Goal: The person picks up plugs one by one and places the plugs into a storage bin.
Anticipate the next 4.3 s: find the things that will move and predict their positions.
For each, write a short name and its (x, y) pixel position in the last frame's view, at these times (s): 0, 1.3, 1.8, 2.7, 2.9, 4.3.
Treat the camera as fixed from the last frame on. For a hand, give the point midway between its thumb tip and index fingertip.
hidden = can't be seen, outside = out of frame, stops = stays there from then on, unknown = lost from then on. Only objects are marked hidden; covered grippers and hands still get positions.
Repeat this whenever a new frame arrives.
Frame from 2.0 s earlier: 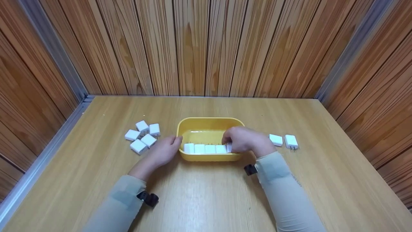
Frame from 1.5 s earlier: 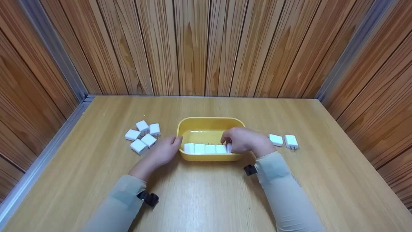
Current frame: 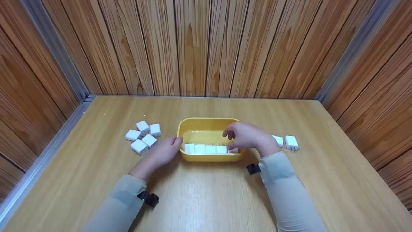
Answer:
white plug: (278, 140) (278, 140) (278, 140) (273, 140) (273, 140) (268, 135)
right hand: (228, 144) (259, 124) (273, 127) (272, 140) (272, 140) (267, 136)

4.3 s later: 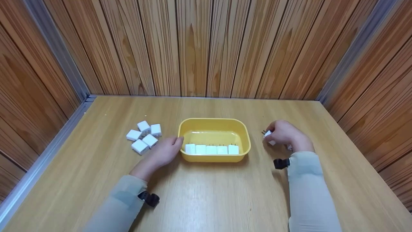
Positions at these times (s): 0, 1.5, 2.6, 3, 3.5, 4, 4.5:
white plug: (269, 136) (249, 127) (239, 136) (239, 137) (236, 137) (235, 137) hidden
right hand: (267, 137) (246, 129) (237, 135) (238, 135) (235, 137) stops

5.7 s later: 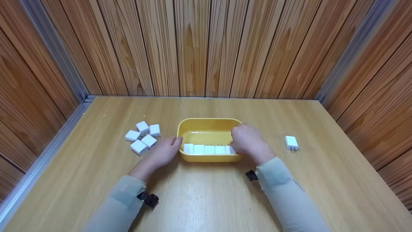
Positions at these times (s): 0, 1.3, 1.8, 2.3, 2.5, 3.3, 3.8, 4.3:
right hand: (238, 142) (237, 133) (249, 124) (264, 123) (269, 124) (281, 130) (284, 135) (284, 143)

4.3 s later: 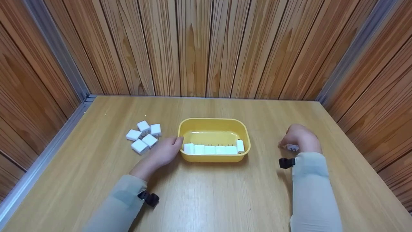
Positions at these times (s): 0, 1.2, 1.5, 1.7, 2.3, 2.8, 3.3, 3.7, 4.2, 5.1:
white plug: (292, 146) (286, 140) (279, 134) (274, 129) (257, 121) (246, 119) (234, 119) (223, 119) (209, 121) (194, 128)
right hand: (285, 143) (283, 142) (277, 134) (273, 130) (257, 121) (247, 119) (234, 119) (222, 120) (208, 123) (194, 129)

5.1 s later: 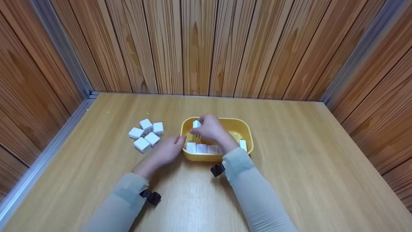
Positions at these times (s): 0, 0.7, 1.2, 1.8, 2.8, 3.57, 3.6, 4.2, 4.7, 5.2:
white plug: (197, 127) (193, 131) (192, 132) stops
right hand: (197, 128) (193, 132) (192, 133) (193, 136) (208, 120) (237, 115) (238, 115) (244, 118) (240, 123) (240, 124)

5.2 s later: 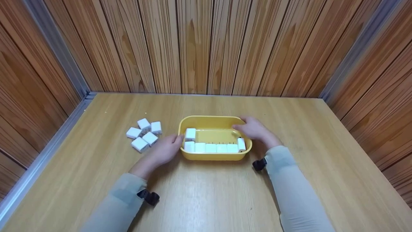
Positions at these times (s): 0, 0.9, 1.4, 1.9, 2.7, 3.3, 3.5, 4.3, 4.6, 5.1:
white plug: (150, 138) (150, 138) (150, 138) (152, 138) (155, 140) (158, 142) (160, 143) (164, 135) (166, 132) (171, 124)
left hand: (186, 136) (181, 133) (158, 125) (158, 135) (159, 142) (164, 144) (165, 145) (169, 138) (171, 134) (177, 125)

